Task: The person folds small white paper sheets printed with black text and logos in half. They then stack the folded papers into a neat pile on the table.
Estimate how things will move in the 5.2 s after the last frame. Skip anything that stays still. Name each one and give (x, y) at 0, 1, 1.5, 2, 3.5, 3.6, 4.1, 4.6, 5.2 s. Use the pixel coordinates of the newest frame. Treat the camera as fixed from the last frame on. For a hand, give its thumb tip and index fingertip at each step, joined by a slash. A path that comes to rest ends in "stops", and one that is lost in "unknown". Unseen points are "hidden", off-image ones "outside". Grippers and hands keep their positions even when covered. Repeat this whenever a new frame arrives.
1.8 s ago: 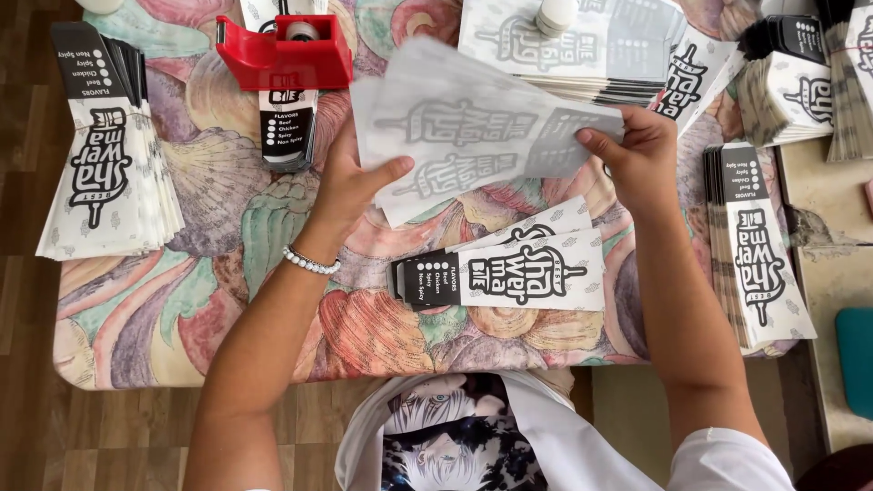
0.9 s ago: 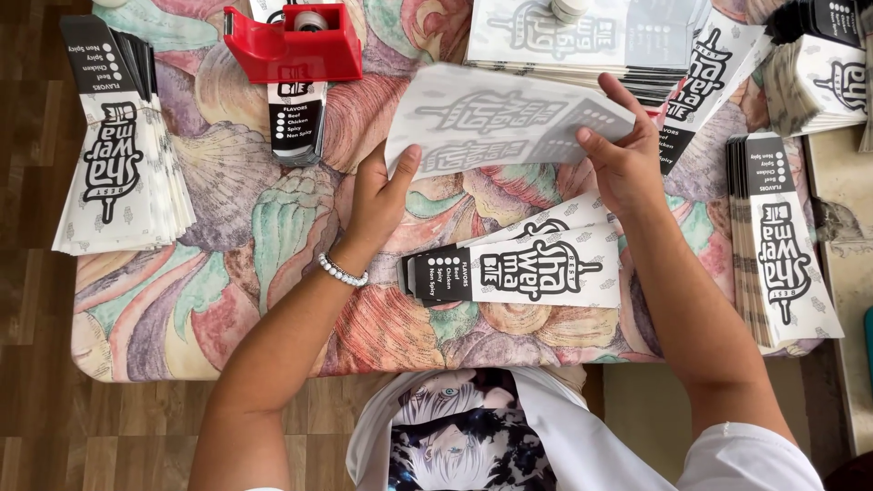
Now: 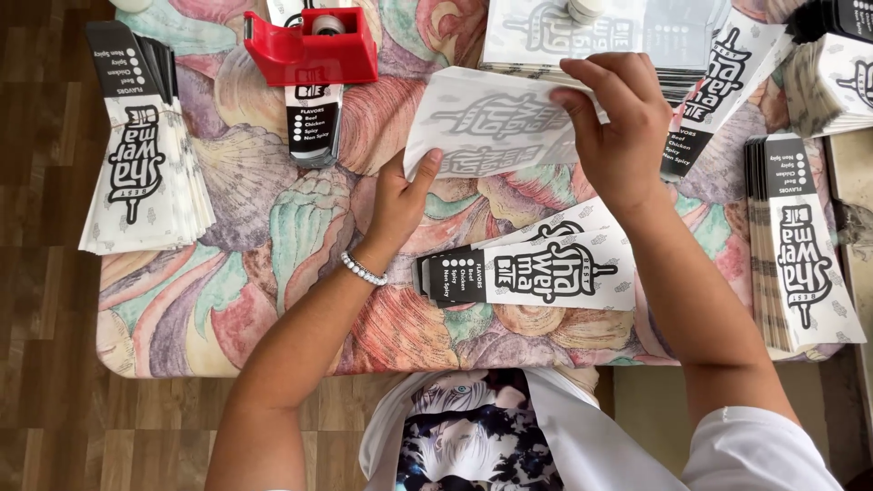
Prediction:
white printed paper wrapper sheet: (502, 125) (502, 218) (502, 217) (500, 218) (519, 220) (521, 221) (521, 221) (522, 221) (508, 227)
left hand: (436, 155)/(444, 145) (433, 141)/(435, 144) (432, 148)/(427, 148) (434, 146)/(428, 156) (453, 182)/(469, 149) (453, 183)/(470, 150) (460, 185)/(489, 154) (463, 174)/(498, 154) (454, 175)/(474, 155)
right hand: (559, 82)/(568, 67) (502, 143)/(501, 141) (505, 144)/(506, 144) (512, 150)/(494, 144) (584, 150)/(581, 163) (595, 149)/(589, 159) (585, 158)/(556, 155) (599, 160)/(579, 158) (524, 172)/(519, 169)

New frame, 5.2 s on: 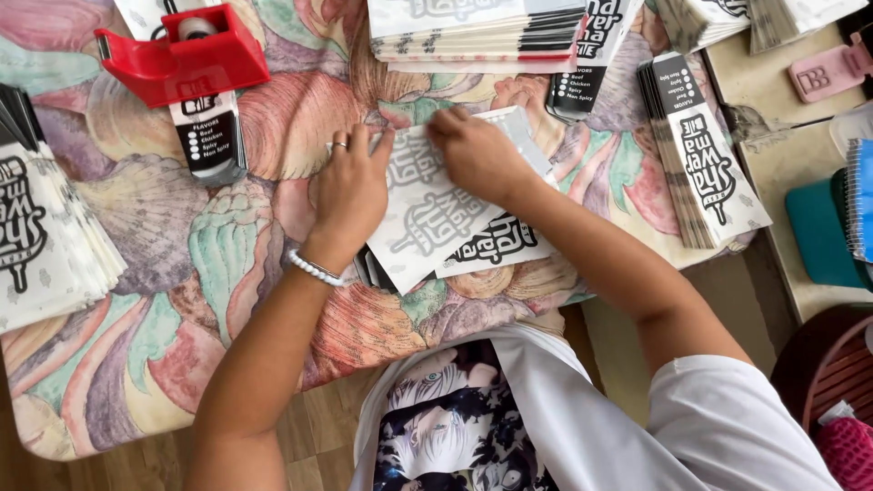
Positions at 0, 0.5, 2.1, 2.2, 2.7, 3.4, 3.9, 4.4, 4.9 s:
white printed paper wrapper sheet: (443, 202) (443, 208) (447, 44) (486, 86) (430, 126) (440, 123) (445, 123) stops
left hand: (377, 163)/(391, 137) (380, 167)/(399, 138) (249, 151)/(305, 89) (205, 128)/(271, 45) (349, 138)/(348, 129) (377, 192)/(383, 186) (379, 197)/(380, 196) (378, 197)/(380, 196) (372, 202)/(377, 199)
right hand: (446, 144)/(440, 143) (427, 153)/(418, 144) outside outside (411, 75)/(398, 60) (429, 192)/(427, 189) (417, 173)/(420, 175) (426, 173)/(429, 175) (467, 157)/(468, 158)

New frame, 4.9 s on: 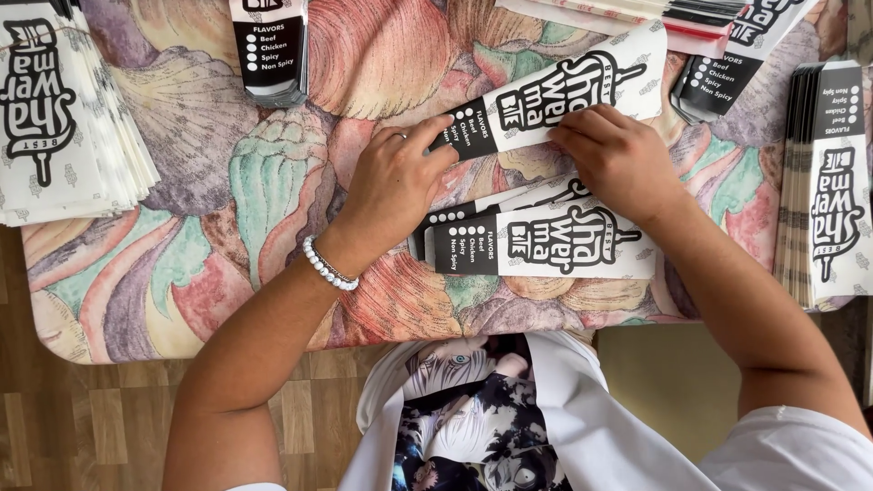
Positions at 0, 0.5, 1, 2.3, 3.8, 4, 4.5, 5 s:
white printed paper wrapper sheet: (546, 100) (545, 101) (544, 100) (536, 104) (527, 117) (529, 119) (529, 121) (537, 119)
left hand: (439, 167)/(445, 164) (451, 165)/(452, 162) (458, 159)/(453, 162) (440, 169)/(490, 143) (444, 180)/(487, 160) (443, 176)/(486, 160) (453, 184)/(452, 163) (450, 171)/(455, 150)
right hand: (562, 138)/(560, 139) (584, 136)/(583, 136) (598, 133)/(586, 125) (636, 47)/(617, 27) (661, 69)/(656, 91) (595, 147)/(563, 154) (640, 137)/(623, 143) (590, 162)/(588, 94)

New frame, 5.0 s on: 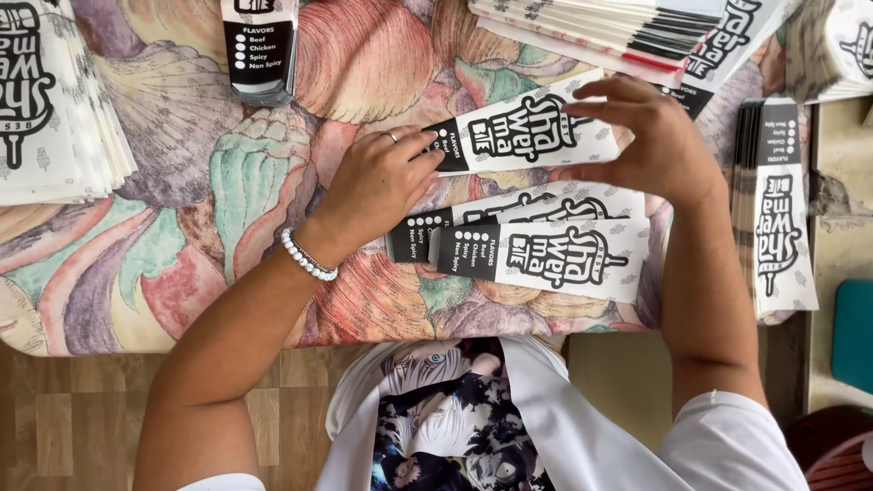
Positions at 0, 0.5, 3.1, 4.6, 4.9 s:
white printed paper wrapper sheet: (516, 131) (534, 135) (594, 335) (600, 314) (549, 305)
bunch of unfolded printed sheets: hidden hidden (777, 163) (811, 221) (689, 250)
left hand: (433, 176)/(439, 156) (429, 138)/(430, 116) (478, 276)/(498, 271) (458, 282)/(477, 287) (453, 335)/(465, 328)
right hand: (562, 173)/(562, 111) (611, 91)/(636, 82) outside (857, 267)/(854, 241) (814, 287)/(829, 245)

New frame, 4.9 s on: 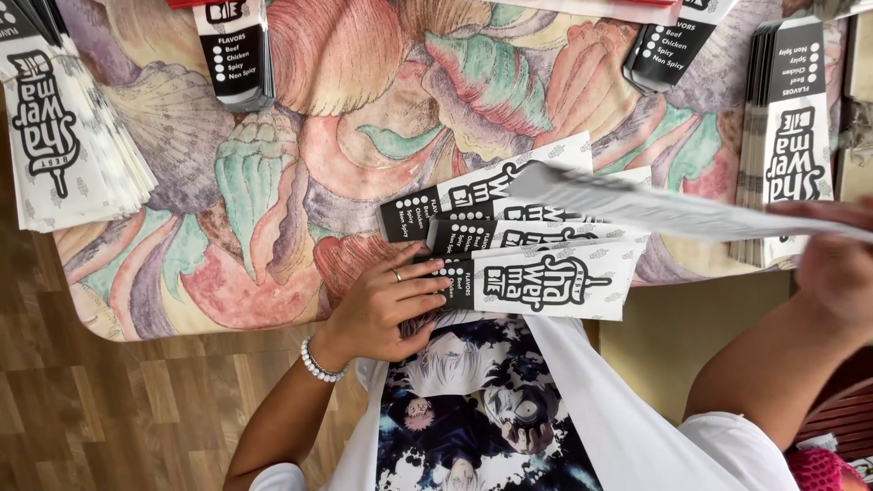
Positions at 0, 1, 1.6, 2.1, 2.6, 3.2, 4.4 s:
white printed paper wrapper sheet: (525, 280) (548, 270) (543, 279) (544, 280) (549, 277) (546, 272) hidden
small pile of folded printed wrappers: (511, 225) (511, 225) (511, 225) (511, 225) (557, 251) (552, 250) (519, 153)
left hand: (435, 314)/(446, 306) (447, 258)/(458, 252) (530, 277)/(506, 190) (526, 271)/(498, 190) (502, 278)/(497, 238) (498, 273)/(490, 240) (443, 180)/(417, 157)
right hand: (814, 240)/(831, 195) (634, 270)/(616, 234) (601, 273)/(617, 189) outside outside outside outside

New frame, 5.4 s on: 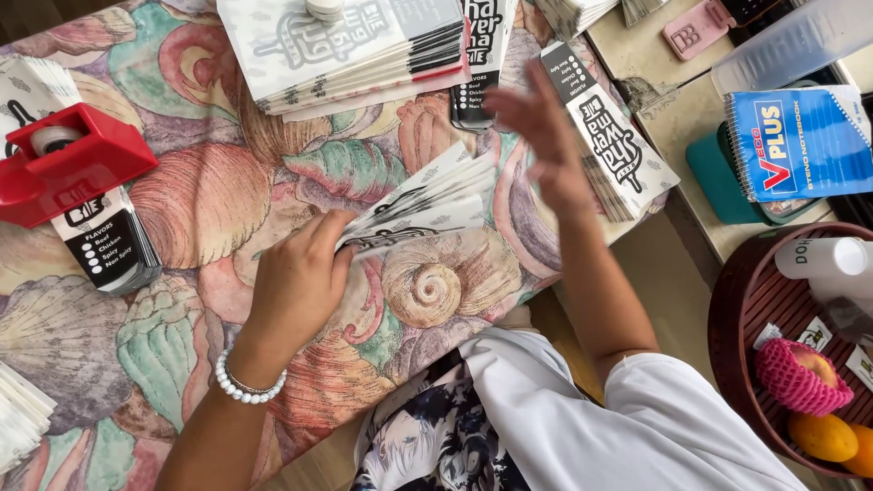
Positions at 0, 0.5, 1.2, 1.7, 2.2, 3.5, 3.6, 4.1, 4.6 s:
small pile of folded printed wrappers: (402, 211) (381, 247) (382, 246) (396, 242) (393, 249) (383, 248) stops
thick stack of folded printed wrappers: (603, 130) (603, 130) (603, 130) (603, 130) (603, 130) (596, 140) (598, 138) (602, 129) (627, 108)
left hand: (350, 251)/(354, 228) (356, 257)/(361, 227) (355, 259)/(353, 228) (367, 259)/(378, 227) (362, 272)/(353, 257) (397, 265)/(376, 204) stops
right hand: (535, 159)/(537, 62) (683, 14)/(757, 3) (685, 10)/outside (426, 285)/(394, 198) (411, 241)/(406, 232) (569, 160)/(610, 112) (570, 158)/(610, 113) (574, 153)/(618, 109) (600, 139)/(632, 80)

